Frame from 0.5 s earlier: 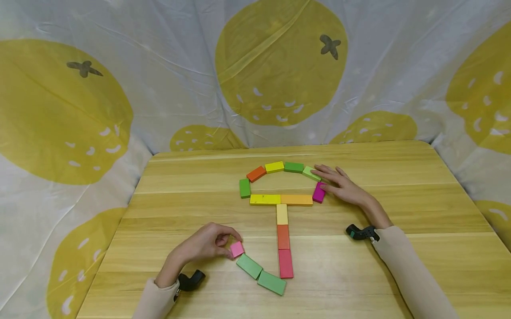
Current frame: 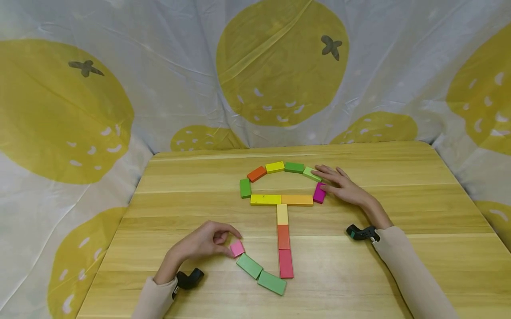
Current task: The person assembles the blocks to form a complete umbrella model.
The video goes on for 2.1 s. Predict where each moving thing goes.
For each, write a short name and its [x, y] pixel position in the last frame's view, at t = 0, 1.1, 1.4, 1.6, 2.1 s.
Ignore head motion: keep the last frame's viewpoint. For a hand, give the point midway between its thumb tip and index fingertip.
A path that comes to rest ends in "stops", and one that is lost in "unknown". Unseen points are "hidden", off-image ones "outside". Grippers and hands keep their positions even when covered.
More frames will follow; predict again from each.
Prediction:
left hand: [233, 248] [227, 211] [225, 199] [225, 193] [227, 190]

